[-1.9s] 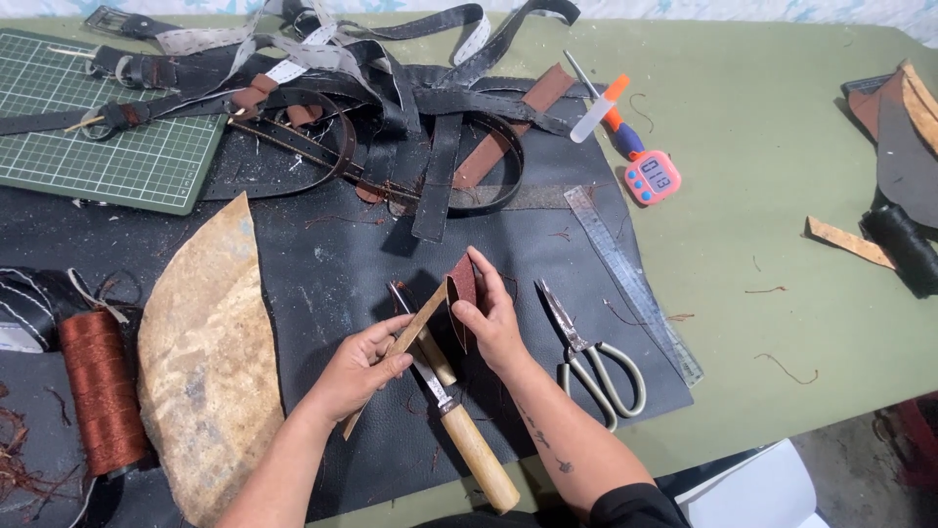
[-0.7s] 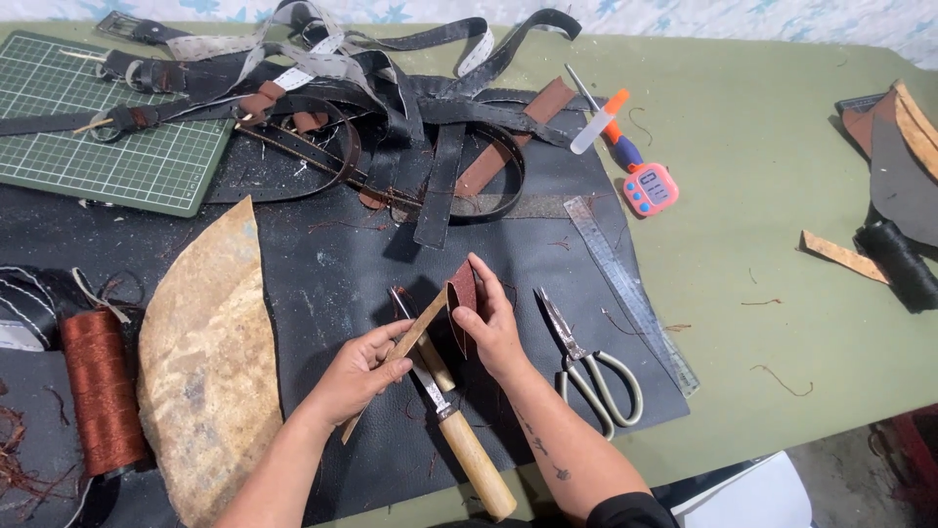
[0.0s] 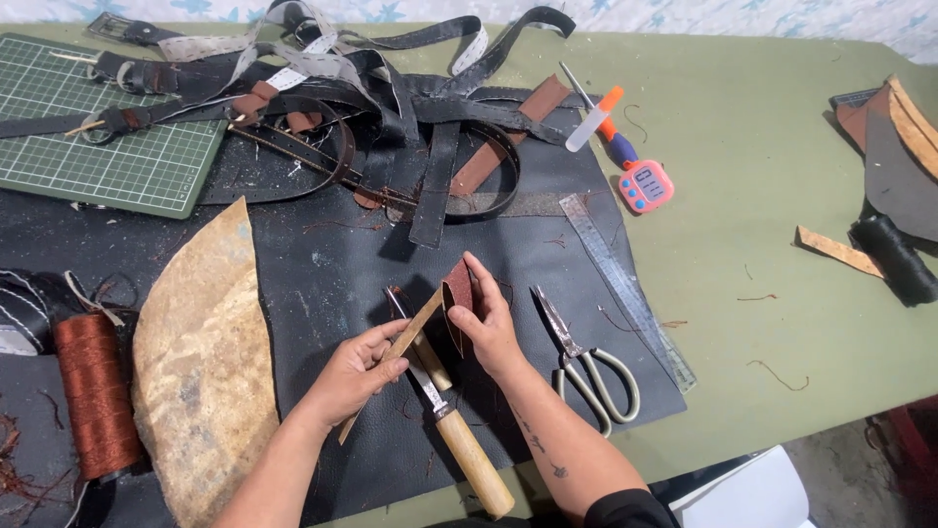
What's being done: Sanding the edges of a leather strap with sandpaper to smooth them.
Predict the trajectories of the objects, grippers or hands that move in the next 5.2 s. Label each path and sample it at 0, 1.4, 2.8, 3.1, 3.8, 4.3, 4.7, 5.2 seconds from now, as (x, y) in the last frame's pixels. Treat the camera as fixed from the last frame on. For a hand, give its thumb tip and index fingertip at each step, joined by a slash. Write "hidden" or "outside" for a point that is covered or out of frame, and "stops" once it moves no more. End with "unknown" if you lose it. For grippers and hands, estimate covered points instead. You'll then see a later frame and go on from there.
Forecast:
narrow tan leather strip: (397, 349) (401, 354) (407, 349) (406, 354) (412, 340) (453, 327) (407, 312) (409, 321)
folded reddish-brown sandpaper: (457, 299) (461, 304) (475, 300) (476, 299) (486, 297) (504, 299) (452, 307) (431, 321)
right hand: (447, 313)/(465, 255) (459, 309)/(464, 257) (471, 311)/(486, 251) (472, 313)/(487, 252) (482, 307)/(496, 251) (503, 309)/(524, 251) (435, 332)/(465, 268) (414, 345)/(436, 281)

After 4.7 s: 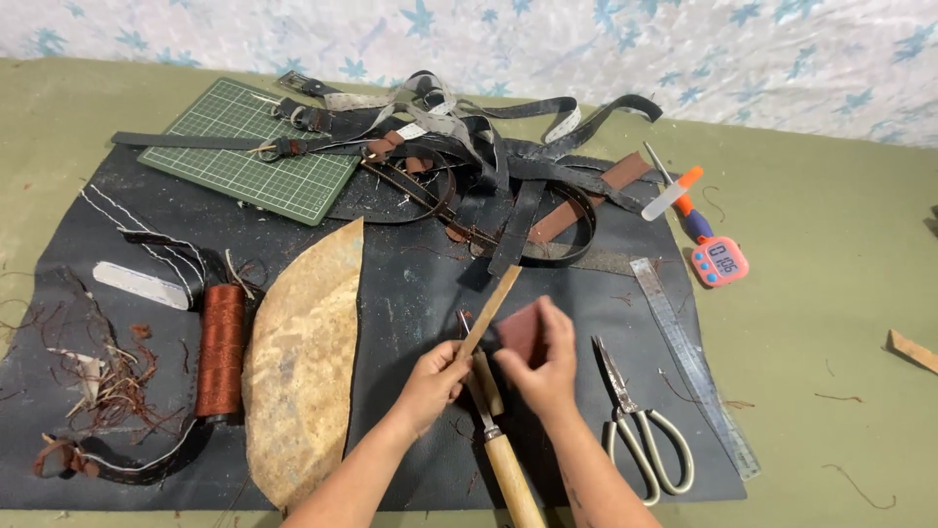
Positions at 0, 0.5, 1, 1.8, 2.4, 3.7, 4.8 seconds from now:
narrow tan leather strip: (476, 333) (477, 341) (476, 343) (477, 349) stops
folded reddish-brown sandpaper: (519, 333) (497, 343) (506, 339) (512, 338) (497, 349) (521, 335) (526, 329)
right hand: (500, 353)/(536, 301) (478, 362)/(508, 308) (487, 358)/(517, 306) (494, 355)/(524, 307) (479, 364)/(511, 313) (497, 352)/(528, 305) (499, 350)/(533, 303)

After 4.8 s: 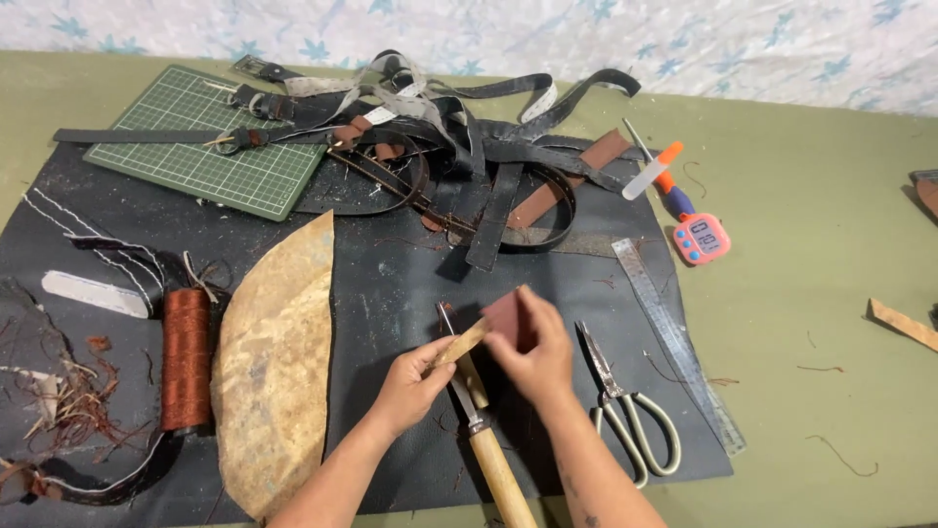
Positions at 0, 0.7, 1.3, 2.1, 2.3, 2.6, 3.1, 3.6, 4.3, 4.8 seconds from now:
folded reddish-brown sandpaper: (507, 320) (480, 339) (498, 323) (495, 325) (492, 331) (477, 342) (510, 316) (547, 317) (495, 329) (493, 329)
right hand: (480, 342)/(512, 292) (458, 361)/(488, 303) (477, 345)/(504, 294) (477, 347)/(502, 297) (473, 347)/(499, 297) (461, 360)/(488, 304) (484, 338)/(513, 289) (551, 307)/(560, 282) (473, 347)/(513, 291) (478, 343)/(508, 293)

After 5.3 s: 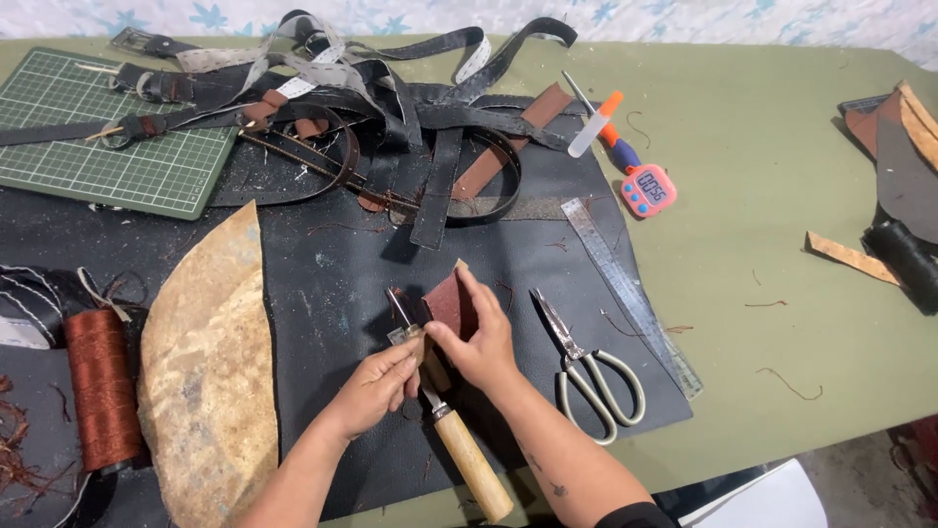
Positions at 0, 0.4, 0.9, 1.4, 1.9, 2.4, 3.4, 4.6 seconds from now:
folded reddish-brown sandpaper: (450, 307) (445, 309) (425, 331) (451, 308) (425, 334) (454, 302) (445, 311) (452, 307)
left hand: (412, 360)/(428, 330) (414, 363)/(431, 335) (411, 361)/(432, 343) (412, 365)/(432, 333) (410, 357)/(428, 348) (411, 362)/(437, 351) (406, 355)/(411, 309) (400, 346)/(416, 345)
right hand: (427, 328)/(457, 270) (424, 335)/(453, 274) (409, 358)/(434, 285) (428, 333)/(460, 272) (410, 355)/(437, 286) (432, 324)/(461, 268) (422, 343)/(455, 276) (442, 334)/(464, 267)

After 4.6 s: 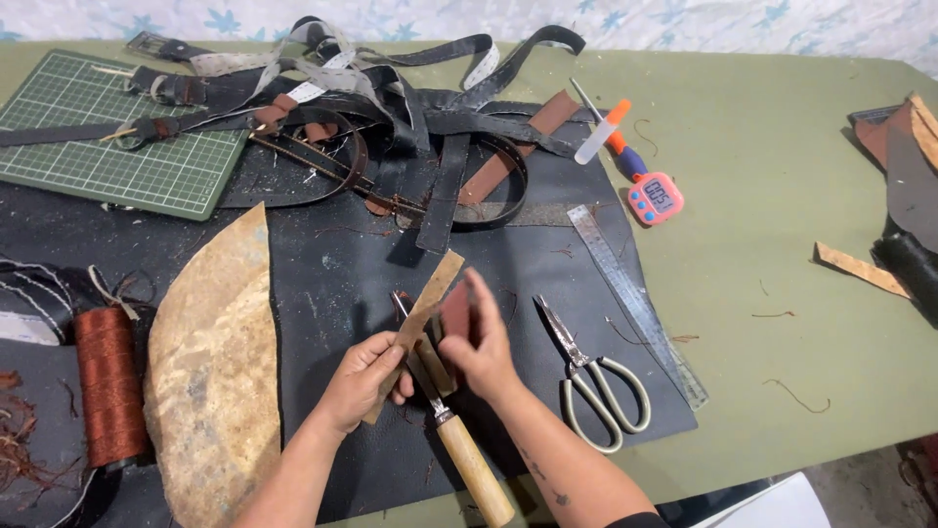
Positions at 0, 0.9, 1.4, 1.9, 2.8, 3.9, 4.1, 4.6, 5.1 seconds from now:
narrow tan leather strip: (410, 331) (414, 342) (411, 343) (417, 345) (369, 319) (411, 353) (401, 356) (408, 358) (397, 342)
folded reddish-brown sandpaper: (456, 312) (456, 317) (441, 328) (462, 308) (472, 303) (453, 310) (426, 336) (453, 308) (485, 303)
left hand: (403, 351)/(419, 350) (406, 354)/(426, 334) (410, 358)/(429, 345) (413, 357)/(431, 332) (379, 337)/(404, 318) (405, 356)/(427, 329) (402, 354)/(416, 353) (404, 361)/(428, 336) (388, 347)/(418, 327)
right hand: (445, 339)/(469, 273) (426, 346)/(472, 272) (419, 355)/(462, 281) (437, 332)/(485, 265) (449, 320)/(492, 259) (428, 340)/(470, 270) (413, 358)/(444, 285) (432, 329)/(473, 264) (479, 302)/(504, 259)

